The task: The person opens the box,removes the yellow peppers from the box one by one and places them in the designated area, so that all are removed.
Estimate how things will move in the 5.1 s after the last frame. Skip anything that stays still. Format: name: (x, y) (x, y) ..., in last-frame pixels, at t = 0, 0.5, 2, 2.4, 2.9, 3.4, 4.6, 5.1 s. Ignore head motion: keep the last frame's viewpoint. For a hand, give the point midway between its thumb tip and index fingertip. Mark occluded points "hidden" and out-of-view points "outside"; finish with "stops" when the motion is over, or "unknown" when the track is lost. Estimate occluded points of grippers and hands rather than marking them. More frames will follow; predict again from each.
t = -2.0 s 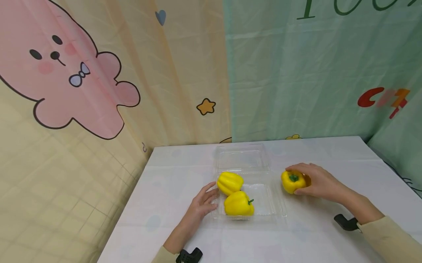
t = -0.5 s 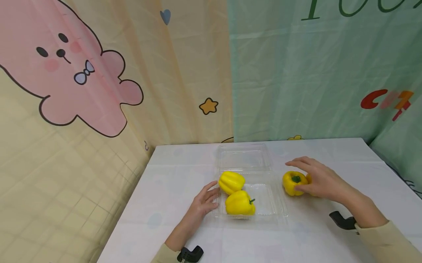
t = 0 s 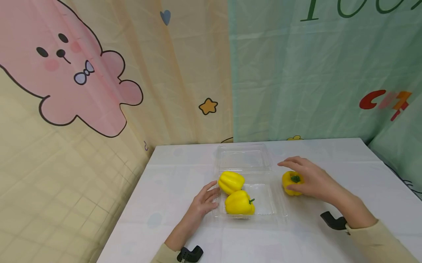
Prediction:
yellow bell pepper: (239, 204) (239, 204) (239, 203) (239, 203) (240, 203) (242, 202) (250, 195) (257, 187)
right hand: (282, 178) (273, 181) (242, 200) (240, 203) (240, 203) (242, 201) (248, 196) (256, 187)

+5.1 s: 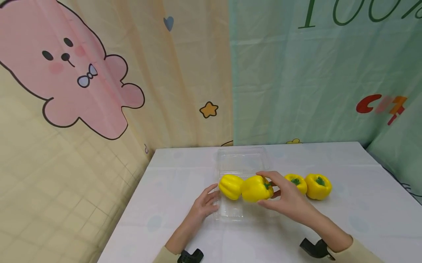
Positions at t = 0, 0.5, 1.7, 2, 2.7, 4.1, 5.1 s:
yellow bell pepper: (257, 189) (268, 185) (294, 192) (297, 194) (302, 201) (303, 206) (304, 205)
right hand: (256, 189) (269, 186) (290, 193) (295, 194) (297, 200) (296, 209) (298, 206)

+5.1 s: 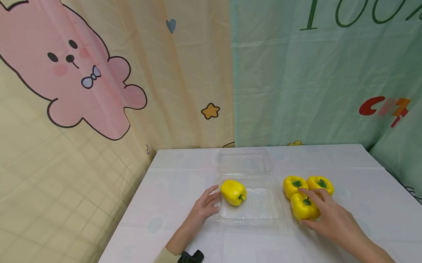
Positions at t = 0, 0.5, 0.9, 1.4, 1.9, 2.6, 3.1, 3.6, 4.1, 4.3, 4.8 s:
right hand: (299, 209) (302, 206) (301, 201) (290, 193) (272, 189) (248, 188) (237, 188) (231, 189) (230, 193) stops

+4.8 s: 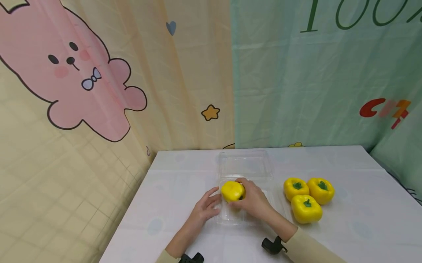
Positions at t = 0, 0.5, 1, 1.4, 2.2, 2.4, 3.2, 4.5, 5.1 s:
yellow bell pepper: (233, 192) (235, 190) (235, 187) (237, 185) (240, 183) (244, 181) (253, 176) (272, 172) (281, 171)
right hand: (231, 194) (232, 192) (233, 189) (233, 187) (239, 184) (243, 182) (253, 176) (273, 172) (282, 171)

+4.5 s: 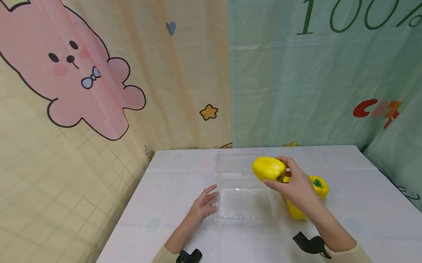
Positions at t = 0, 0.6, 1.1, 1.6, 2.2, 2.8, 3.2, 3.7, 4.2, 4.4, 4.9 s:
yellow bell pepper: (269, 169) (277, 169) (285, 169) (292, 171) (302, 171) (312, 171) (320, 170) (332, 172) (338, 180) (338, 184) (339, 192)
right hand: (270, 169) (279, 169) (286, 168) (293, 169) (305, 169) (313, 169) (321, 169) (336, 171) (339, 179) (338, 184) (339, 193)

